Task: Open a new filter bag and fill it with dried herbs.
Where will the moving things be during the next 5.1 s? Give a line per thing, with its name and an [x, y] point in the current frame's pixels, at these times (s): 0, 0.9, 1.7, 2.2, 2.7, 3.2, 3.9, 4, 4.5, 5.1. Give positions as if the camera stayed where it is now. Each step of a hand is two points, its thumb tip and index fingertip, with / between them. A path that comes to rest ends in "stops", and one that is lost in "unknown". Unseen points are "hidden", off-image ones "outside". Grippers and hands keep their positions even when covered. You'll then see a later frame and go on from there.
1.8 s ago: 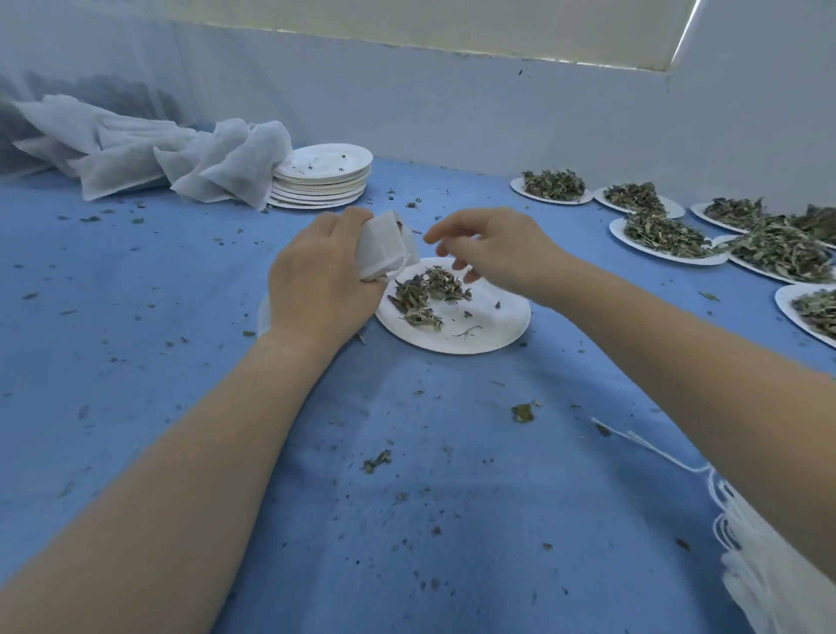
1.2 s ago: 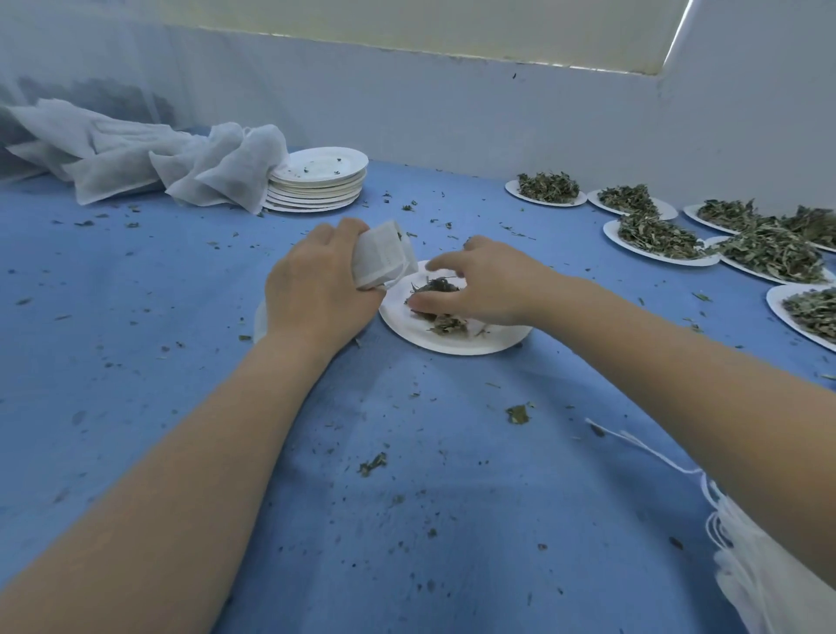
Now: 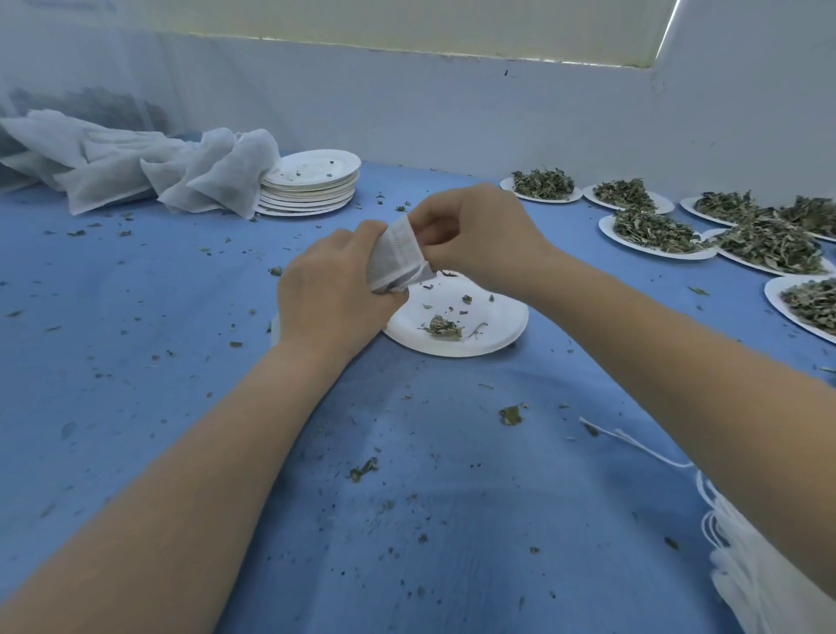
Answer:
white filter bag: [393, 259] [383, 269] [387, 277] [387, 277] [386, 272] [395, 263] [364, 235] [363, 234] [377, 236] [379, 252]
dried herbs: [444, 327] [444, 327] [444, 327] [430, 321] [428, 304] [414, 277] [390, 229] hidden hidden hidden
left hand: [399, 281]/[379, 227] [366, 277]/[362, 251] [369, 287]/[365, 258] [372, 287]/[366, 257] [370, 282]/[366, 253] [404, 280]/[386, 242] [420, 240]/[389, 230] [421, 244]/[388, 234] [450, 253]/[405, 216] [372, 283]/[356, 250]
right hand: [419, 255]/[396, 240] [464, 264]/[423, 264] [477, 293]/[459, 298] [424, 334]/[409, 322] [415, 295]/[412, 288] [407, 253]/[395, 256] [391, 224]/[378, 212] [389, 228]/[370, 227] [404, 203]/[373, 213] [445, 273]/[473, 247]

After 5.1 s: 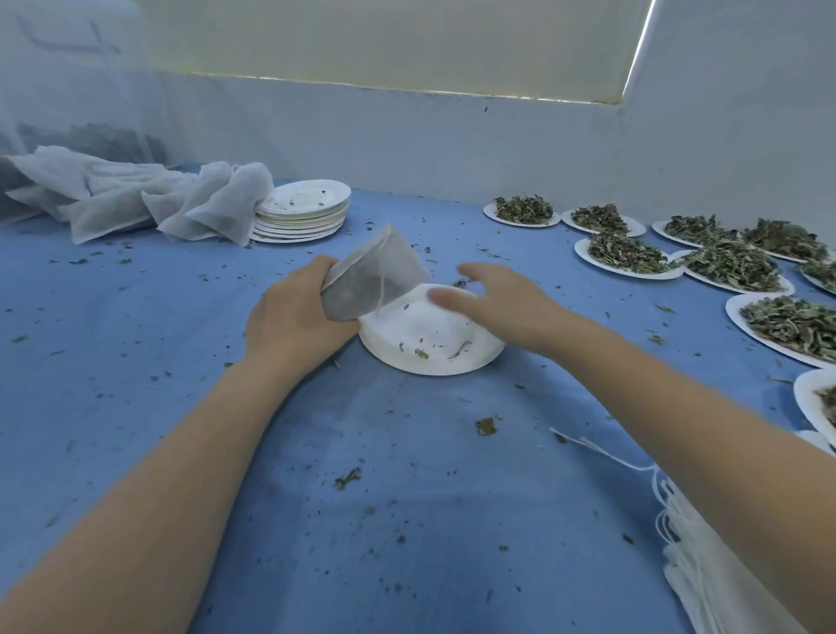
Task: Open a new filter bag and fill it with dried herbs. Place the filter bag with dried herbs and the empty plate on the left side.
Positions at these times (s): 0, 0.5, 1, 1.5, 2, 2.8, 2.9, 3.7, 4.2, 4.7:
white filter bag: [366, 277] [316, 223] [249, 169] [212, 168] [244, 189] stops
white paper plate: [431, 329] [400, 265] [307, 188] [286, 190] [302, 195] stops
white paper plate: [823, 405] [823, 405] [823, 405] [823, 405] [823, 405] [823, 405] [823, 405] outside [526, 303] [498, 340]
dried herbs: hidden hidden hidden hidden hidden outside outside outside [589, 283] [535, 324]
left hand: [359, 306]/[343, 275] [318, 255]/[293, 256] [256, 200]/[240, 205] [223, 198]/[189, 193] [265, 224]/[268, 198] [782, 371]/[764, 368] [797, 376]/[788, 382] [818, 341]/outside [456, 276]/[478, 283] [433, 313]/[434, 306]
right hand: [425, 296]/[452, 271] [375, 321]/[446, 226] [286, 228]/[353, 174] [259, 212]/[319, 181] [277, 220]/[304, 185] outside outside outside [553, 360]/[578, 270] [515, 400]/[545, 284]

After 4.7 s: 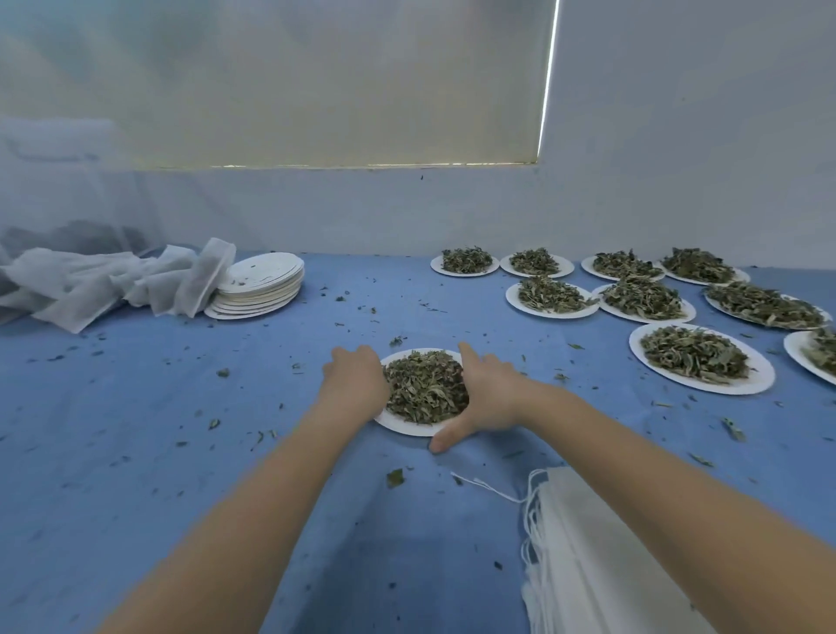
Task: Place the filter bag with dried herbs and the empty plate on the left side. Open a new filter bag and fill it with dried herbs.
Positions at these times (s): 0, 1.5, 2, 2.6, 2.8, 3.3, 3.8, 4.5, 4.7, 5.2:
white filter bag: hidden [514, 389] [409, 340] [418, 362] [408, 361] [399, 347] [413, 358] [364, 360] [367, 361] [376, 362]
left hand: [360, 376]/[364, 369] [502, 269]/[511, 278] [408, 257]/[421, 264] [425, 282]/[432, 295] [429, 284]/[435, 293] [445, 291]/[459, 297] [425, 365]/[419, 308] [368, 382]/[365, 330] [374, 384]/[370, 332] [385, 382]/[384, 332]
right hand: [426, 449]/[458, 339] [529, 313]/[530, 287] [408, 290]/[426, 317] [419, 318]/[433, 346] [416, 318]/[425, 347] [421, 348]/[403, 334] [403, 316]/[387, 337] [413, 360]/[427, 349] [425, 354]/[429, 352] [395, 350]/[391, 343]

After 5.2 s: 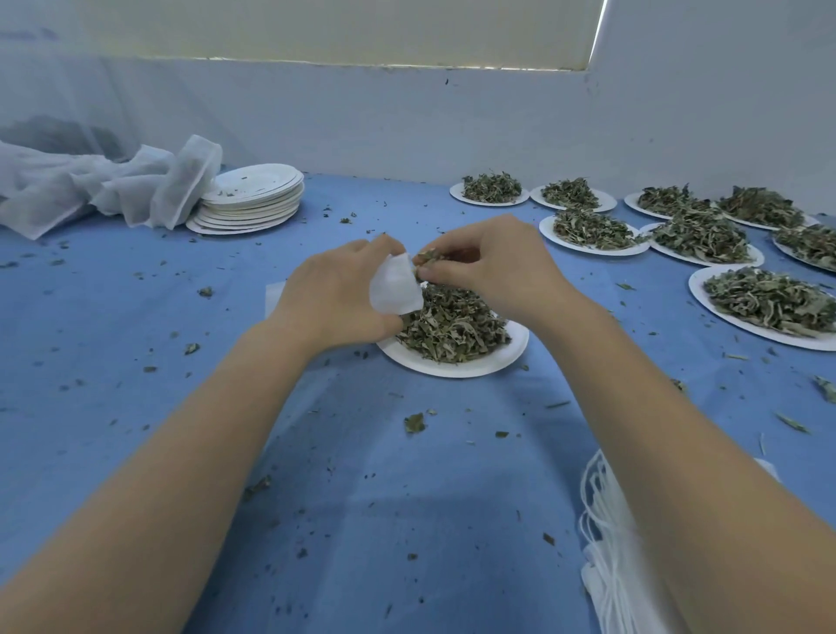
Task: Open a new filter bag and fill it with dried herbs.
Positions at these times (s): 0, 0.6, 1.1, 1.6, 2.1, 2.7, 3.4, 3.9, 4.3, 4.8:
dried herbs: [452, 325] [452, 325] [452, 325] [452, 325] [452, 325] [452, 325] [452, 325] [445, 326] [450, 261] [418, 267]
left hand: [401, 310]/[403, 250] [406, 308]/[396, 265] [393, 309]/[388, 257] [385, 313]/[389, 256] [411, 310]/[405, 263] [406, 302]/[392, 268] [397, 307]/[394, 264] [394, 311]/[392, 264] [398, 323]/[398, 273] [405, 313]/[399, 270]
right hand: [418, 270]/[413, 260] [396, 271]/[397, 248] [422, 315]/[423, 271] [449, 267]/[439, 261] [412, 281]/[390, 277] [396, 266]/[388, 250] [466, 309]/[449, 308] [437, 332]/[427, 317] [456, 267]/[447, 258] [409, 287]/[397, 253]

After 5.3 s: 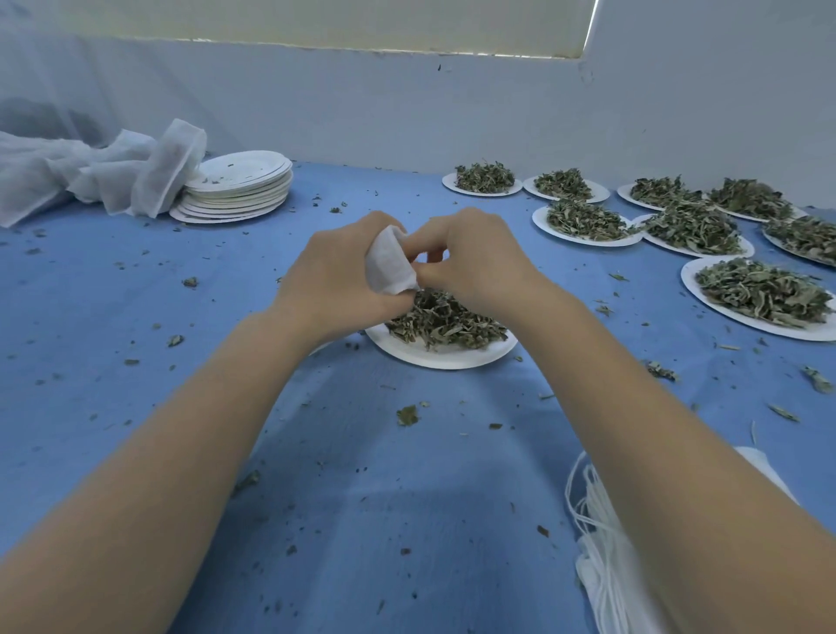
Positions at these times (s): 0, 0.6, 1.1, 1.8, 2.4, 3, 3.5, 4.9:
white filter bag: [388, 263] [384, 257] [399, 268] [368, 269] [368, 276] [354, 280] [346, 299] [369, 277]
dried herbs: [441, 322] [441, 322] [441, 322] [441, 322] [441, 322] [441, 322] [408, 303] [398, 249]
left hand: [410, 291]/[404, 244] [407, 284]/[396, 227] [425, 298]/[420, 233] [361, 302]/[357, 248] [367, 304]/[365, 248] [360, 308]/[351, 254] [353, 323]/[341, 277] [376, 295]/[353, 245]
right hand: [406, 272]/[372, 263] [430, 257]/[418, 230] [404, 288]/[382, 285] [419, 304]/[420, 296] [410, 256]/[396, 262] [384, 264]/[368, 244] [414, 297]/[405, 288] [382, 260]/[389, 226]

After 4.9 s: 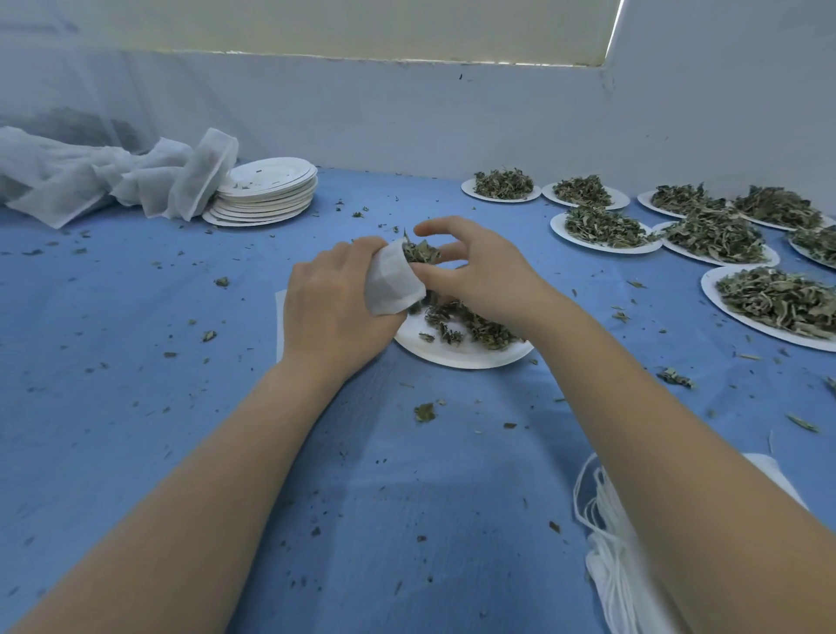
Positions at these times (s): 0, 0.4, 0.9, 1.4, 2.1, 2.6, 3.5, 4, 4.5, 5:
white filter bag: [391, 280] [400, 268] [398, 281] [412, 289] [404, 283] [399, 281] [406, 272] [407, 272] [400, 260] [411, 269]
dried herbs: [419, 254] [427, 253] [466, 331] [466, 331] [466, 331] [457, 312] stops
left hand: [397, 298]/[376, 249] [401, 289]/[386, 238] [409, 297]/[388, 250] [414, 296]/[403, 257] [394, 313]/[392, 255] [386, 310]/[383, 258] [414, 301]/[395, 250] [428, 296]/[408, 254] [424, 276]/[405, 242] [433, 287]/[417, 244]
right hand: [404, 264]/[411, 231] [440, 255]/[427, 236] [403, 276]/[394, 294] [410, 289]/[427, 303] [465, 344]/[483, 312] [455, 343]/[446, 312] [433, 281]/[431, 244] [423, 278]/[399, 264] [441, 274]/[424, 252] [428, 263]/[410, 267]

